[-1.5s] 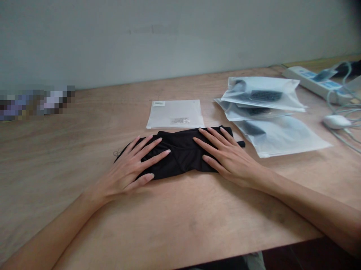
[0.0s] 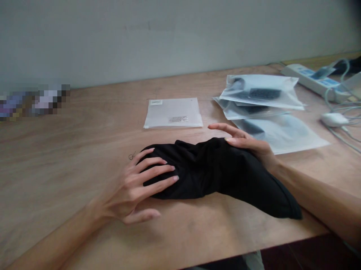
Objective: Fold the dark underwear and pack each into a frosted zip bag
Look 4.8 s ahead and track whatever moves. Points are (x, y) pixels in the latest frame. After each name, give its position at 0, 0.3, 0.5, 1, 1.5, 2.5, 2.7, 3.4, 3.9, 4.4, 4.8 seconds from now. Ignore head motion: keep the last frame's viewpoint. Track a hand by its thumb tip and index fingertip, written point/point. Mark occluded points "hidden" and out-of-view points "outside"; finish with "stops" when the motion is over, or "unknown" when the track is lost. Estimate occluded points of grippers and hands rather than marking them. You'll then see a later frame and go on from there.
black underwear: (212, 171) (214, 170) (217, 185) (189, 188) (177, 185) (182, 165) (181, 165) (185, 162) (185, 159) (177, 167) (175, 168)
left hand: (161, 214)/(177, 179) (158, 205)/(175, 171) (161, 227)/(180, 174) (162, 232)/(176, 179) (161, 191)/(169, 174) (159, 203)/(176, 180) (158, 209)/(175, 181) (158, 195)/(173, 176) (161, 183)/(175, 176) (155, 178)/(171, 180) (161, 178)/(174, 158)
right hand: (225, 138)/(207, 126) (231, 133)/(211, 122) (227, 147)/(207, 131) (215, 184)/(188, 148) (203, 209)/(183, 193) (202, 176)/(189, 158) (197, 179)/(184, 154) (208, 151)/(199, 134) (209, 155)/(200, 145) (212, 192)/(188, 188) (200, 211)/(175, 199)

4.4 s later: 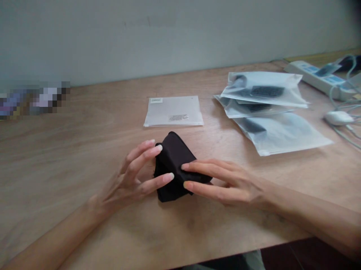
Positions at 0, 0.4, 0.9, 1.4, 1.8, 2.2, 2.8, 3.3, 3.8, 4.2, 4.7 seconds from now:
black underwear: (177, 165) (175, 166) (186, 169) (187, 153) (181, 171) (181, 171) (180, 173) (189, 167) (193, 158) (196, 155) (195, 150)
frosted zip bag with white label: (174, 111) (174, 111) (174, 111) (174, 111) (174, 116) (178, 123) (189, 129) (186, 130) (196, 131) (193, 132) (191, 133)
left hand: (155, 176)/(171, 179) (161, 176)/(174, 156) (166, 189)/(178, 167) (155, 146)/(158, 124) (163, 140)/(165, 124) (163, 141)/(167, 139) (169, 151)/(176, 144) (171, 157)/(182, 150) (171, 154)/(177, 152) (174, 164)/(181, 163) (173, 165)/(187, 159)
right hand: (212, 190)/(188, 187) (200, 209)/(175, 198) (200, 181)/(198, 174) (207, 162)/(192, 150) (204, 176)/(187, 167) (206, 177)/(188, 170) (206, 186)/(186, 178) (206, 160)/(192, 147) (215, 151)/(199, 141) (216, 150)/(199, 140) (210, 153)/(195, 143)

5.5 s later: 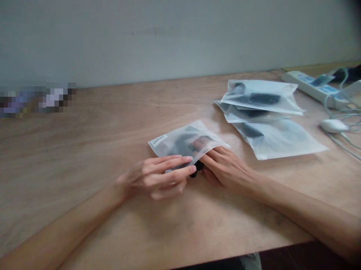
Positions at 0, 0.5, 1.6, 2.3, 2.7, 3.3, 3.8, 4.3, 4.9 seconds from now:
black underwear: (187, 149) (181, 143) (187, 140) (189, 147) (191, 144) (192, 142) (188, 141) (184, 139) (179, 135)
frosted zip bag with white label: (187, 145) (186, 146) (195, 144) (196, 149) (195, 147) (194, 144) (189, 144) (186, 143) (179, 139)
left hand: (180, 180)/(188, 180) (180, 181)/(185, 179) (174, 168)/(183, 163) (183, 182)/(192, 176) (182, 176)/(191, 172) (161, 161)/(161, 162) (169, 171)/(164, 164) (169, 164)/(170, 169) (161, 160)/(158, 168)
right hand: (203, 165)/(191, 156) (199, 168)/(190, 153) (202, 171)/(202, 165) (198, 198)/(194, 196) (201, 185)/(200, 188) (207, 168)/(204, 170) (208, 168)/(204, 168) (208, 166)/(205, 167) (218, 149)/(219, 155)

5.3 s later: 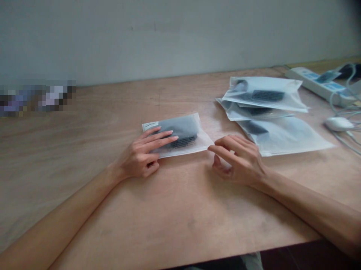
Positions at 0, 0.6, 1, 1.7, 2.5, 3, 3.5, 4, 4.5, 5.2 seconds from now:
black underwear: (176, 133) (176, 132) (177, 133) (190, 145) (270, 114) (285, 130) (293, 129) (293, 129) (293, 129) (296, 128)
frosted zip bag with white label: (177, 137) (177, 136) (178, 137) (190, 148) (274, 115) (293, 130) (299, 129) (299, 129) (299, 129) (302, 129)
left hand: (158, 157)/(157, 165) (158, 159)/(158, 167) (158, 161)/(156, 168) (174, 177)/(166, 180) (179, 165)/(189, 150) (179, 164)/(188, 149) (174, 154)/(177, 135) unknown
right hand: (217, 152)/(211, 150) (216, 148)/(215, 153) (216, 147)/(215, 152) (208, 156)/(193, 145) (298, 123)/(292, 105) (270, 148)/(290, 110) (186, 165)/(181, 140) (189, 165)/(183, 143) (200, 153)/(205, 136) (222, 133)/(232, 122)

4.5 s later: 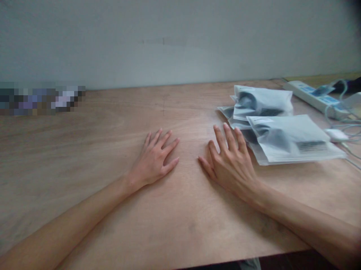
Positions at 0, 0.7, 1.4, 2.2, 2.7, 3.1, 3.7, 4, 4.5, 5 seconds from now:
black underwear: (288, 138) (293, 138) (277, 139) (217, 144) (201, 142) (199, 141) (185, 139) (187, 140) (182, 136) (185, 140)
frosted zip bag with white label: (294, 139) (298, 139) (278, 141) (222, 146) (204, 143) (201, 143) (185, 139) (185, 142) (183, 137) (185, 141)
left hand: (177, 158)/(179, 140) (177, 158)/(179, 140) (177, 158)/(179, 140) (185, 175)/(194, 148) (179, 158)/(179, 133) (181, 166)/(190, 159) (155, 149)/(158, 151) (173, 159)/(176, 156) (171, 150)/(173, 152) (172, 153)/(174, 157)
right hand: (202, 158)/(207, 142) (223, 140)/(233, 129) (222, 145)/(226, 136) (193, 196)/(183, 183) (206, 158)/(197, 150) (204, 163)/(197, 161) (211, 151)/(210, 152) (208, 156)/(206, 158) (211, 151)/(211, 152) (208, 158)/(206, 160)

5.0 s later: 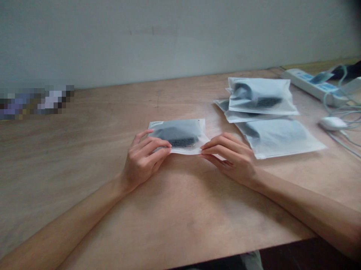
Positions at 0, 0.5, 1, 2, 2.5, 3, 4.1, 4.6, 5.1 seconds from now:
black underwear: (178, 137) (180, 135) (179, 139) (179, 129) (178, 128) (179, 129) (181, 138) (183, 142) (190, 163)
frosted zip bag with white label: (179, 138) (181, 137) (176, 142) (178, 130) (179, 129) (180, 131) (186, 138) stops
left hand: (168, 151)/(170, 155) (169, 149)/(169, 152) (183, 168)/(186, 167) (164, 151)/(163, 153) (154, 147)/(153, 149) (166, 151)/(166, 154) (169, 158)/(175, 156) (174, 158)/(180, 143) (175, 160)/(178, 143)
right hand: (204, 154)/(202, 156) (204, 152)/(201, 150) (198, 164)/(197, 167) (211, 144)/(207, 143) (212, 142)/(210, 143) (213, 144)/(206, 140) (190, 171)/(186, 151) (196, 166)/(192, 163) (199, 185)/(203, 183)

